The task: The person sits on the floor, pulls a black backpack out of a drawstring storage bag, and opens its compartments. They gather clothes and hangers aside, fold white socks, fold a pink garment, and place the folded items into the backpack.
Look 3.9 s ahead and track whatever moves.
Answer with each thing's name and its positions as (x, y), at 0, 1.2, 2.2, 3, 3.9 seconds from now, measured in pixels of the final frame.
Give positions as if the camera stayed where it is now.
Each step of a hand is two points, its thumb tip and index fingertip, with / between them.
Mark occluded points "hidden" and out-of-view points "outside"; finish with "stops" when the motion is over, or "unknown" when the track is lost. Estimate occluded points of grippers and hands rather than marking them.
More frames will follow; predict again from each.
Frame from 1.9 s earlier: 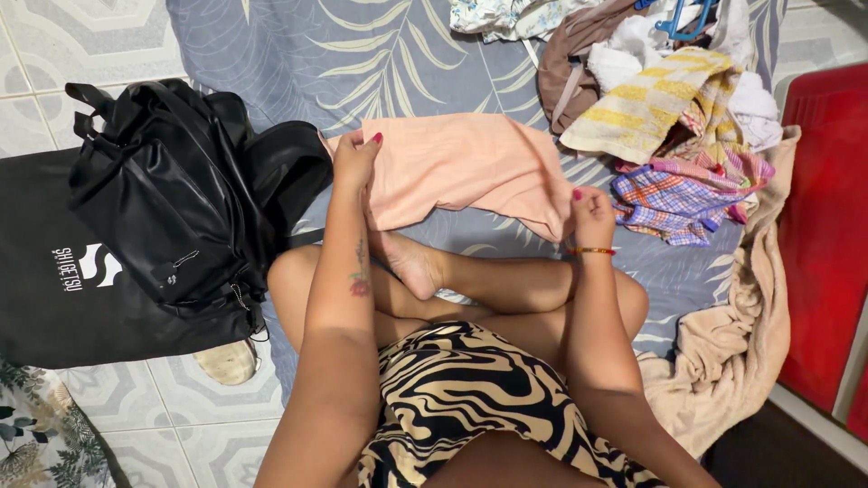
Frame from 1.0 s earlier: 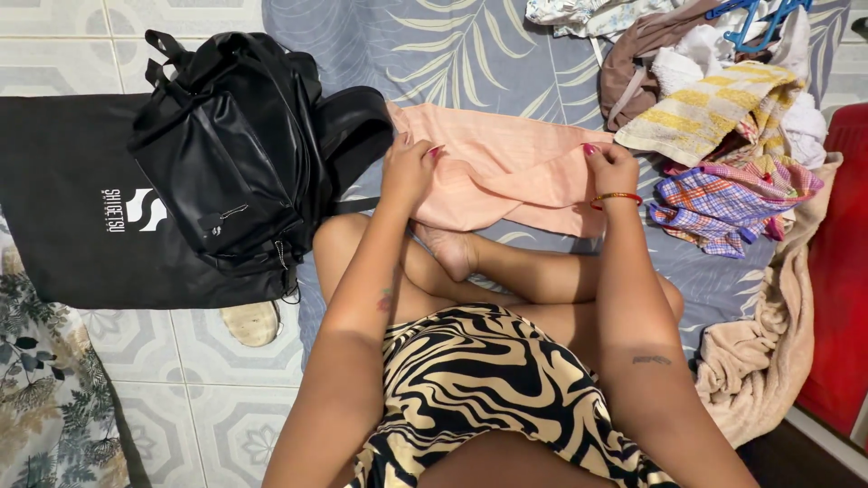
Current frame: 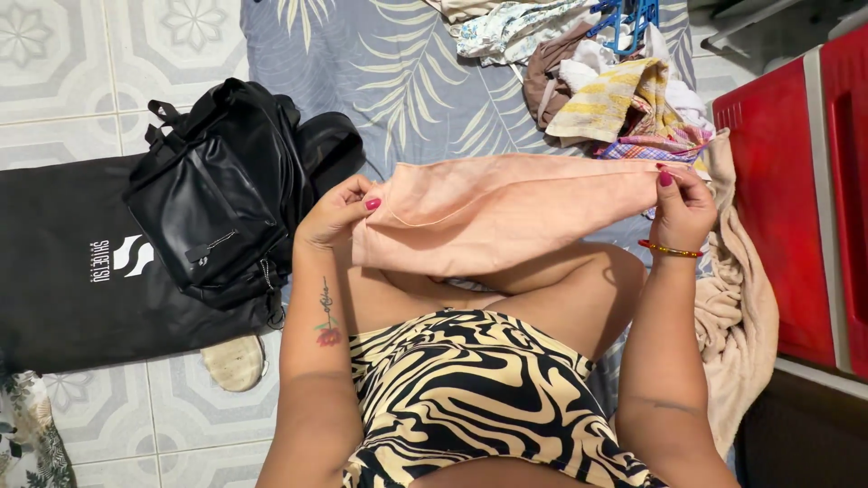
pink garment: (502, 210) (501, 190) (486, 195) (485, 204) (470, 177)
left hand: (373, 202)/(371, 196) (332, 172)/(325, 174) (331, 172)/(325, 170) (335, 161)/(343, 160) (348, 188)/(351, 183)
right hand: (665, 179)/(667, 174) (678, 169)/(676, 168) (656, 177)/(657, 175) (635, 194)/(637, 181) (568, 240)/(566, 236)

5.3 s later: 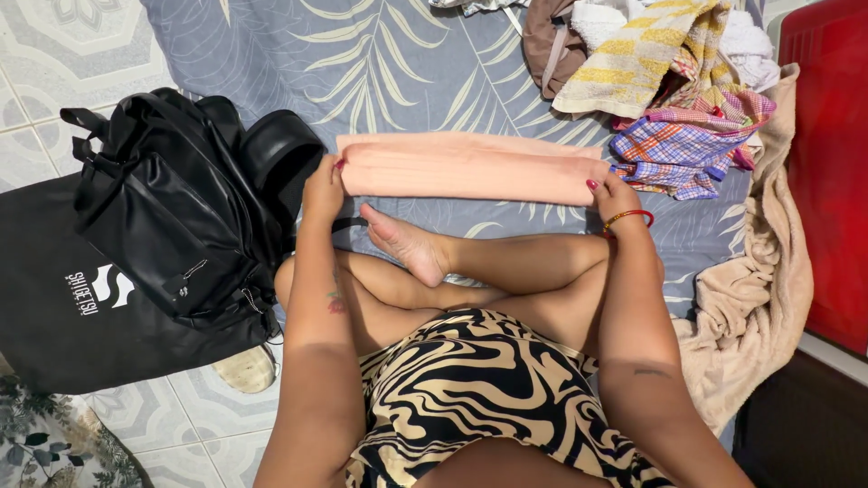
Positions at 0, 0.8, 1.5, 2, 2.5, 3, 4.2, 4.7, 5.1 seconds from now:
pink garment: (472, 168) (475, 177) (474, 175) (475, 176) (465, 175) (472, 184) (516, 169) (522, 179) (523, 178)
left hand: (338, 166)/(338, 159) (364, 143)/(364, 134) (382, 156)/(380, 152) (369, 150)/(367, 147) (395, 160)/(388, 129) (388, 171)/(364, 147) (555, 205)/(546, 192) (480, 200)/(486, 161) (480, 206)/(480, 155)
right hand: (585, 185)/(589, 181) (578, 166)/(593, 152) (558, 181)/(563, 169) (577, 177)/(588, 172) (529, 179)/(531, 161) (513, 198)/(519, 166) (577, 169)/(547, 167) (573, 179)/(580, 172) (532, 187)/(530, 171)

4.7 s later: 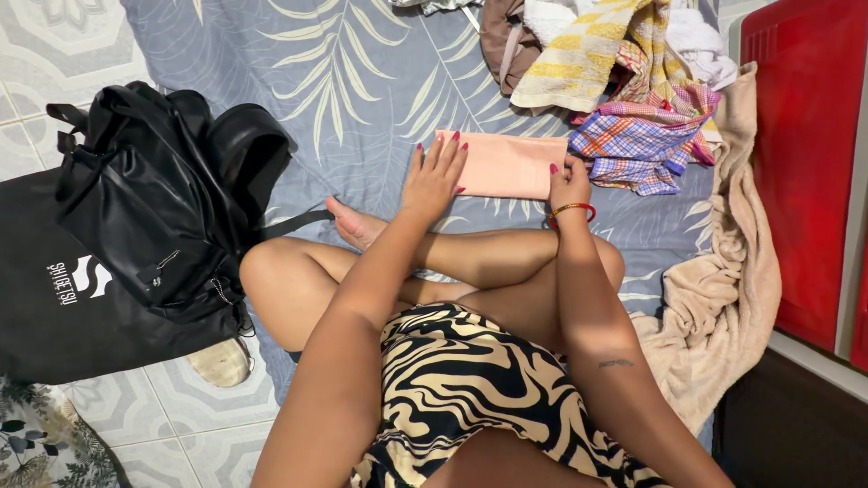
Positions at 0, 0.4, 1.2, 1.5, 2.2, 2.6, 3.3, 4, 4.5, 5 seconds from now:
pink garment: (499, 165) (499, 164) (506, 163) (509, 166) (496, 160) (488, 165) (481, 151) (495, 123) (459, 156) (237, 160)
black backpack: (160, 203) (160, 203) (160, 203) (160, 203) (160, 203) (160, 203) (160, 203) (159, 216) (203, 214) (186, 212)
left hand: (457, 187)/(461, 147) (458, 193)/(456, 142) (490, 193)/(497, 136) (492, 177)/(504, 132) (458, 173)/(458, 168) (461, 184)/(454, 171) (285, 173)/(266, 160) (203, 206)/(196, 197) (254, 198)/(257, 192) (105, 277)/(114, 269)
right hand: (551, 166)/(559, 159) (508, 173)/(505, 156) (546, 171)/(574, 166) (544, 173)/(558, 175) (465, 178)/(477, 164) (481, 181)/(471, 162) (447, 178)/(483, 142) (473, 140)/(489, 113) (481, 194)/(470, 136) (281, 175)/(243, 141)

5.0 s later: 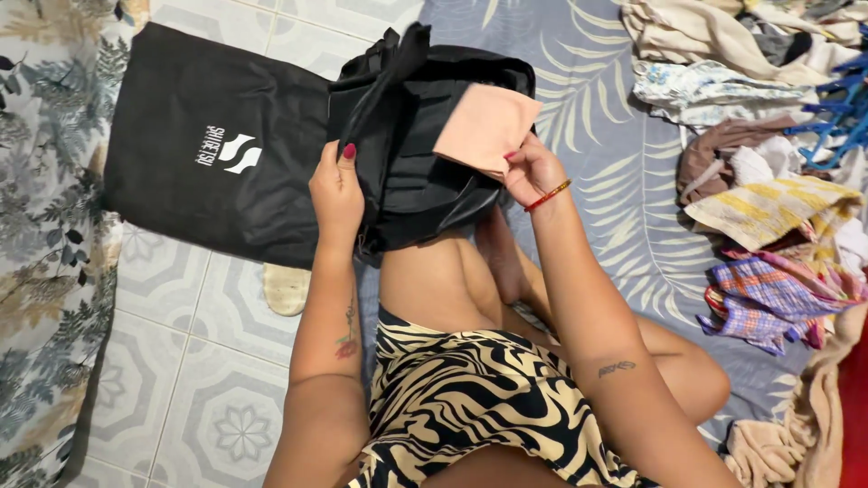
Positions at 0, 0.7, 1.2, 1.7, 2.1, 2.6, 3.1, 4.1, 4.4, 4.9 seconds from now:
pink garment: (486, 130) (487, 138) (487, 157) (407, 138) (397, 134) (391, 145) (477, 140) (533, 112) (478, 143) (476, 149)
black backpack: (427, 142) (426, 143) (400, 143) (359, 129) (388, 145) (386, 144) (412, 166) (409, 157) (413, 156) (417, 159)
left hand: (345, 150)/(344, 148) (419, 155)/(403, 138) (299, 131)/(297, 126) (295, 130)/(284, 107) (329, 144)/(320, 124) (331, 147)/(326, 123) (393, 180)/(393, 174) (508, 191)/(501, 181) (484, 207)/(486, 209) (407, 158)/(398, 148)
right hand: (512, 161)/(499, 121) (509, 161)/(498, 128) (508, 174)/(500, 150) (435, 155)/(420, 126) (417, 142)/(407, 125) (396, 144)/(408, 134) (490, 133)/(463, 122) (539, 128)/(522, 113) (492, 138)/(468, 130) (491, 150)/(472, 140)

